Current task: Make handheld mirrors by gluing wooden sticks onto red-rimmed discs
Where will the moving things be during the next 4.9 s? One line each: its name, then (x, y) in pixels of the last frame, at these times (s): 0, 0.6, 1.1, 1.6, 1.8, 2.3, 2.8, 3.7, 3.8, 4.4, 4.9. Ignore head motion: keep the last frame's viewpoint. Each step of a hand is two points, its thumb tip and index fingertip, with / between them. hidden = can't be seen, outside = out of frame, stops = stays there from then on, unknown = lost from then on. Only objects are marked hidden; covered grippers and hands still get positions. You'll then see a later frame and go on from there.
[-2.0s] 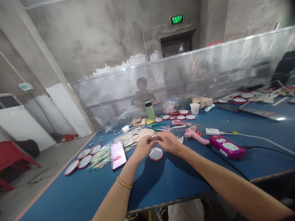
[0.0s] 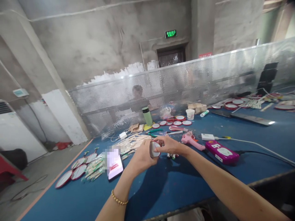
red-rimmed round mirror disc: (155, 149) (155, 149) (146, 142) (147, 144) (148, 144) (149, 142) (149, 142) (151, 143) (151, 143) (152, 145) (155, 149)
left hand: (155, 157)/(155, 145) (155, 156)/(156, 143) (149, 146)/(144, 134) (150, 149)/(149, 139) (153, 150)/(150, 140) (146, 143)/(146, 147) (145, 143)/(145, 147) (147, 143)/(148, 147) (148, 142)/(148, 147) (150, 144)/(149, 148) (151, 149)/(150, 152)
right hand: (154, 152)/(150, 143) (153, 151)/(149, 146) (149, 141)/(152, 149) (148, 143)/(152, 152) (149, 144)/(154, 151) (150, 141)/(153, 147) (150, 139)/(154, 147) (152, 137)/(152, 146) (153, 136)/(151, 145) (153, 135)/(156, 142) (153, 140)/(157, 146)

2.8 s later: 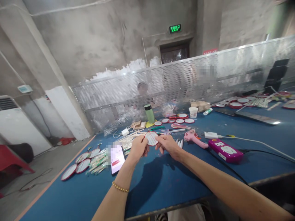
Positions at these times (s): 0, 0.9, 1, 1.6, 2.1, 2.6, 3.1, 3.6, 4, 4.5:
red-rimmed round mirror disc: (152, 138) (154, 140) (154, 140) (155, 142) (157, 145) (158, 143) (158, 143) (158, 143) (156, 144) (153, 144)
left hand: (148, 140)/(148, 143) (150, 139)/(151, 144) (151, 139)/(151, 144) (153, 140)/(152, 144) (154, 145)/(153, 148) (160, 144)/(157, 143) (163, 151)/(161, 144) (162, 152)/(160, 145) (156, 139)/(155, 144) (151, 140)/(153, 143)
right hand: (153, 136)/(156, 144) (155, 133)/(155, 142) (156, 132)/(154, 141) (156, 132)/(159, 139) (156, 137)/(159, 143) (158, 135)/(159, 141) (159, 134)/(159, 140) (158, 135)/(157, 140) (158, 134)/(160, 142) (163, 145)/(163, 149)

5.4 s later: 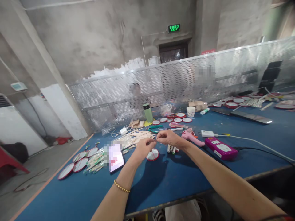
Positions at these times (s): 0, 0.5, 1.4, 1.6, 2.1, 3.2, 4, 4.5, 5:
red-rimmed round mirror disc: (153, 154) (153, 154) (155, 154) (155, 155) (154, 143) (153, 142) (145, 136) stops
left hand: (155, 143)/(156, 145) (151, 143)/(152, 144) (156, 163)/(151, 154) (155, 161)/(152, 151) (154, 151)/(153, 139) (153, 148)/(155, 135) (148, 140)/(143, 130) stops
right hand: (157, 141)/(158, 142) (156, 141)/(156, 142) (155, 137)/(158, 141) (155, 141)/(155, 140) (154, 146)/(152, 137) (152, 142)/(151, 142) (152, 143)/(151, 142) (150, 141)/(152, 142) (151, 142)/(152, 145)

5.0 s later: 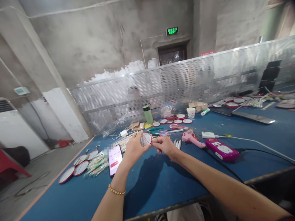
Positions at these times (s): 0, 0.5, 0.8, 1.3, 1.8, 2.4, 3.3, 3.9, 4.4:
red-rimmed round mirror disc: (146, 139) (149, 141) (148, 141) (148, 141) (153, 140) (152, 137) (155, 147) (156, 150) (157, 150)
left hand: (149, 144)/(145, 132) (151, 147)/(149, 133) (150, 146)/(149, 134) (150, 146)/(147, 133) (153, 144)/(151, 133) (145, 136)/(149, 135) (148, 141)/(153, 142) (149, 143)/(153, 145) (149, 143)/(154, 145)
right hand: (152, 144)/(152, 147) (154, 137)/(156, 138) (151, 144)/(153, 145) (150, 145)/(154, 146) (154, 136)/(157, 141) (158, 137)/(152, 136) unknown

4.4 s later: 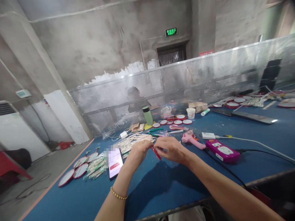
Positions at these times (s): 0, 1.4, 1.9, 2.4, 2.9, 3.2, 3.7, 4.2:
red-rimmed round mirror disc: (156, 152) (154, 147) (153, 146) (155, 143) (157, 147) (156, 147) (155, 151) (155, 150)
left hand: (149, 145)/(153, 147) (149, 142)/(153, 140) (148, 141)/(152, 140) (151, 145)/(150, 147) (153, 150)/(154, 150) (153, 148)/(154, 148) (149, 144)/(152, 143) (150, 146)/(152, 143)
right hand: (157, 146)/(157, 152) (157, 145)/(159, 151) (159, 145)/(157, 150) (162, 134)/(161, 138) (162, 141)/(166, 148) (161, 143)/(163, 148) (159, 146)/(160, 150) (159, 146)/(161, 150)

